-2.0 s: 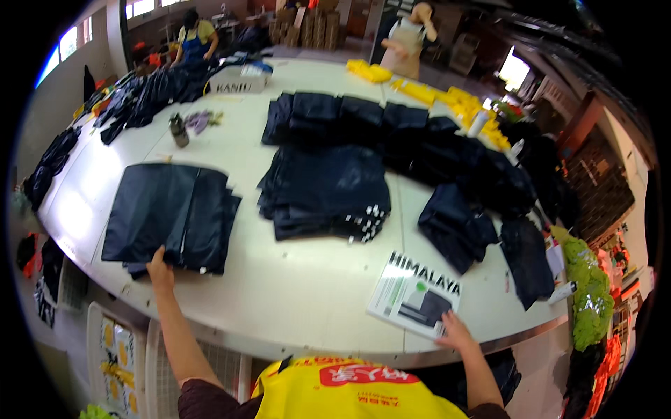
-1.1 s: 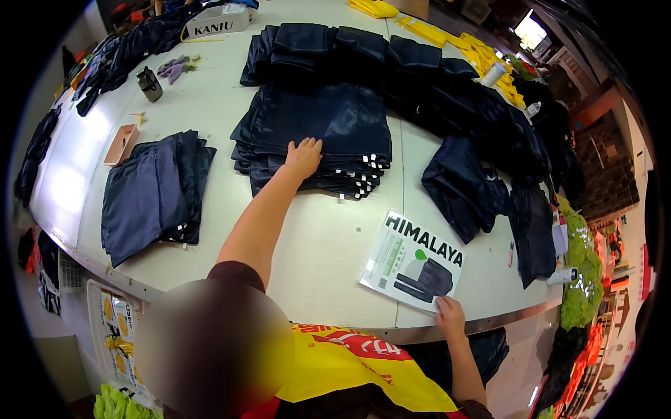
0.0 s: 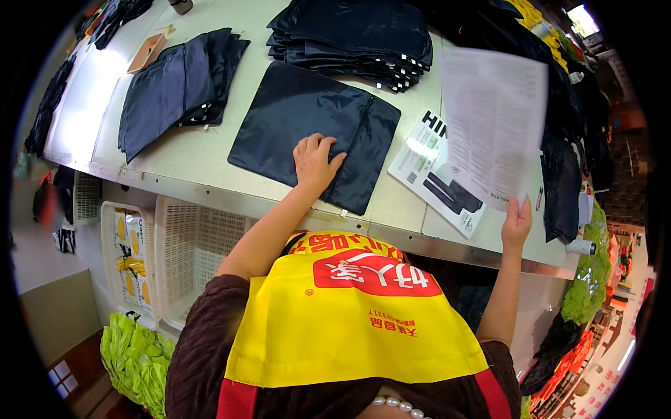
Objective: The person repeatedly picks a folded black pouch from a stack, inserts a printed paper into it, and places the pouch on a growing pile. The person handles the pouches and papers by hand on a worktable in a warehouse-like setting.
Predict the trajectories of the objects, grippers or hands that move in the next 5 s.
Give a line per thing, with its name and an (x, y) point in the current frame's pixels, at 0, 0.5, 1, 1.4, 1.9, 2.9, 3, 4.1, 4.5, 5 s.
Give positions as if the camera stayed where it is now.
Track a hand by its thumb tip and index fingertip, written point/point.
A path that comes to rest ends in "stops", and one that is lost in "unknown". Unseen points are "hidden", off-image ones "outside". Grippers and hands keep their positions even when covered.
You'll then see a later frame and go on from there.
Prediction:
black fabric pouch: (315, 131) (313, 130) (308, 131) (302, 134) (305, 140) (309, 142) (310, 143) (173, 89) stops
black fabric pouch: (354, 26) (354, 26) (354, 26) (354, 26) (354, 26) (354, 26) (354, 26) (354, 26) (360, 22) (347, 44)
printed HIMALAYA paper sheet: (493, 126) (410, 179) (372, 183) (375, 179) (350, 153) hidden hidden hidden hidden hidden
left hand: (339, 155)/(333, 143) (331, 142)/(328, 142) (332, 156)/(328, 155) (330, 154)/(325, 154) (324, 146)/(326, 139) (300, 177)/(299, 191) (292, 186)/(291, 209) (169, 95)/(146, 105) (370, 49)/(371, 41) (341, 87)/(340, 87)
right hand: (511, 198)/(515, 185) (459, 201)/(456, 190) (412, 152)/(407, 148) (403, 193)/(400, 194) (360, 143)/(352, 144) (358, 172)/(376, 157) (357, 174)/(372, 161) (462, 234)/(465, 218) (461, 236)/(461, 232) (459, 243)/(460, 232)

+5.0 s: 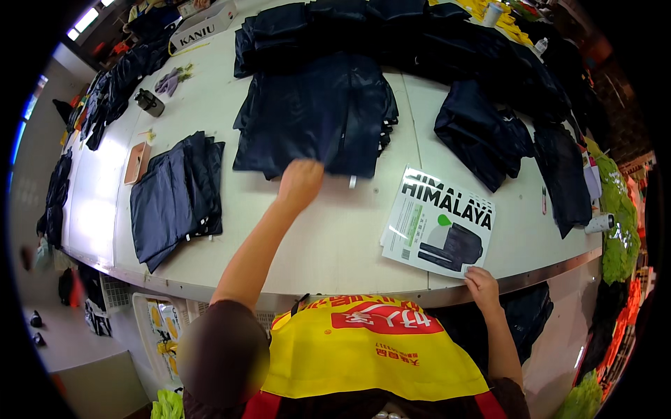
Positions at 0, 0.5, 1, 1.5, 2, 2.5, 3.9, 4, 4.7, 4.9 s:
black fabric pouch: (311, 124) (311, 218) (295, 209) (300, 211) (303, 214) (296, 229) (284, 249) (284, 249) (281, 244) (274, 246)
printed HIMALAYA paper sheet: (440, 228) (438, 224) (394, 217) (381, 247) (368, 240) (352, 226) (322, 246) (321, 247) (322, 247) (313, 248)
small slim hand tool: hidden hidden hidden hidden hidden hidden (148, 148) (178, 129) hidden hidden
left hand: (317, 175)/(316, 175) (337, 260)/(329, 247) (324, 234)/(323, 232) (331, 250)/(329, 247) (332, 253)/(329, 252) (332, 250)/(328, 247) (151, 151)/(155, 153) (176, 135)/(180, 139) (300, 218)/(297, 204) (303, 251)/(288, 236)
right hand: (469, 283)/(468, 273) (475, 271)/(469, 259) (455, 233)/(452, 215) (416, 226)/(407, 218) (409, 209)/(398, 211) (360, 216)/(354, 216) (338, 234)/(340, 247) (335, 233)/(339, 246) (319, 236)/(324, 238) (312, 238)/(317, 236)

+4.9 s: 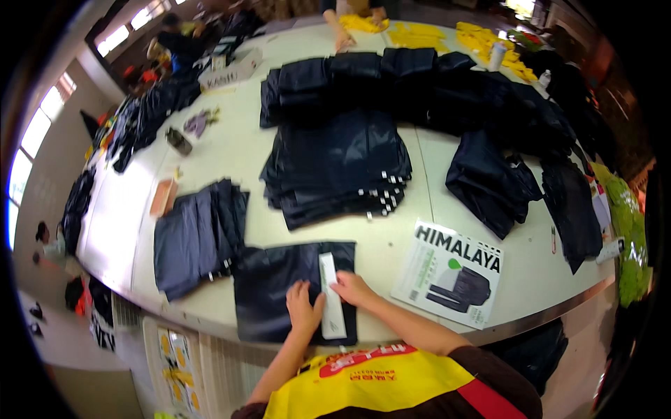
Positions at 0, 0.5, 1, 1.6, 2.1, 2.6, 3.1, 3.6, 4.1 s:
black fabric pouch: (294, 291) (318, 297) (320, 296) (325, 295) (325, 297) (325, 311) (178, 236) (198, 239) (198, 239)
printed HIMALAYA paper sheet: (330, 295) (360, 305) (360, 300) (363, 300) hidden hidden hidden hidden hidden
left hand: (321, 297)/(307, 283) (345, 303)/(340, 304) (346, 300)/(342, 299) (363, 299)/(359, 282) (349, 303)/(349, 292) (311, 339)/(315, 330) (176, 259)/(178, 256) (325, 181)/(322, 171) (344, 187)/(344, 184)
right hand: (330, 286)/(335, 284) (366, 290)/(365, 290) (364, 286)/(360, 288) (366, 282)/(374, 280) (378, 289)/(389, 271) (355, 345)/(349, 333) (468, 315)/(473, 285) (485, 316)/(485, 314) (484, 325)/(480, 310)

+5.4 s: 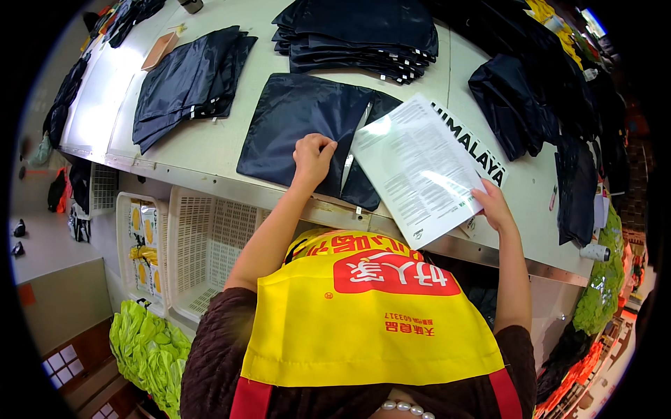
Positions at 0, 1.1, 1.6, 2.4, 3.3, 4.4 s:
black fabric pouch: (318, 136) (305, 139) (306, 147) (303, 146) (286, 153) (185, 82)
printed HIMALAYA paper sheet: (417, 171) (379, 176) (356, 156) (349, 152) hidden hidden
printed HIMALAYA paper sheet: (475, 155) (475, 155) (475, 155) (475, 155) (475, 155) (455, 164)
left hand: (333, 144)/(331, 147) (333, 163)/(332, 161) (332, 159)/(330, 158) (351, 149)/(352, 132) (287, 201)/(291, 219) (163, 100)/(156, 121)
right hand: (473, 191)/(468, 181) (413, 189)/(410, 187) (364, 148)/(359, 149) (366, 139)/(368, 142) (345, 173)/(355, 173) (450, 225)/(460, 188)

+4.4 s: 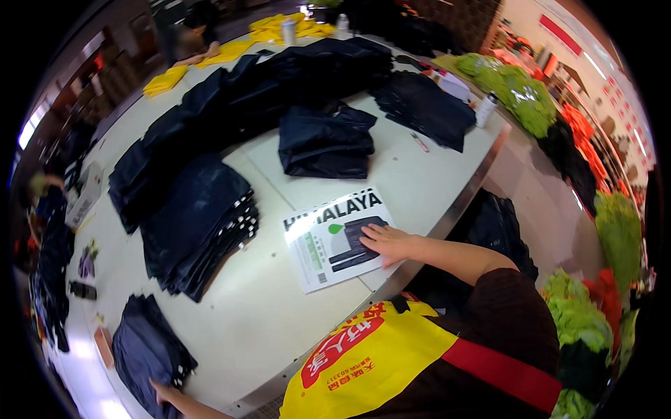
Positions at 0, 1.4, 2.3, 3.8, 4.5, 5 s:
black fabric pouch: (194, 215) (236, 282) (260, 329) (257, 335) (257, 334) (263, 334)
printed HIMALAYA paper sheet: (339, 240) (342, 238) (344, 177) (301, 314) (284, 316) hidden
left hand: (146, 379)/(157, 395) (270, 330)/(263, 330) (304, 340)/(290, 332) (286, 324)/(283, 325) (295, 319)/(276, 311) (298, 371)/(280, 354)
right hand: (387, 264)/(363, 238) (393, 254)/(380, 243) (416, 179)/(406, 175) (304, 293)/(303, 293) (295, 301)/(297, 297) (315, 329)/(294, 311)

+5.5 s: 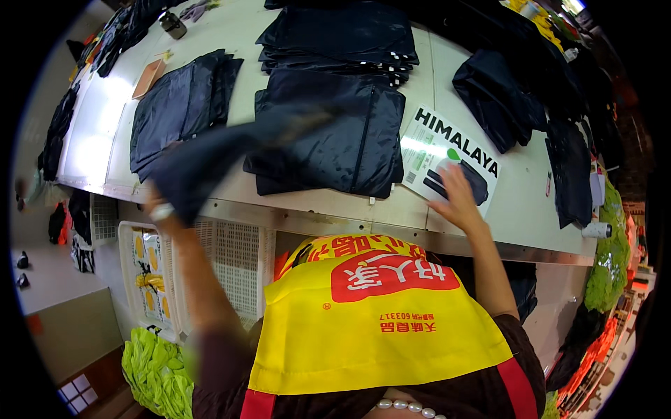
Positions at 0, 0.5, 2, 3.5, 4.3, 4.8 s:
black fabric pouch: (215, 157) (173, 119) (173, 119) (173, 119) (173, 119) hidden
black fabric pouch: (330, 138) (330, 138) (315, 142) (312, 148) (310, 151) (153, 90)
printed HIMALAYA paper sheet: (451, 162) (450, 156) (422, 189) (350, 151) hidden hidden
left hand: (170, 185)/(162, 178) (177, 155)/(172, 143) (339, 157)/(336, 156) (359, 174)/(356, 152) (309, 192)/(319, 198) (153, 137)/(146, 131)
right hand: (433, 203)/(442, 168) (476, 225)/(474, 215) (465, 160)/(463, 160) (385, 157)/(392, 159) (360, 213)/(367, 212) (450, 225)/(462, 189)

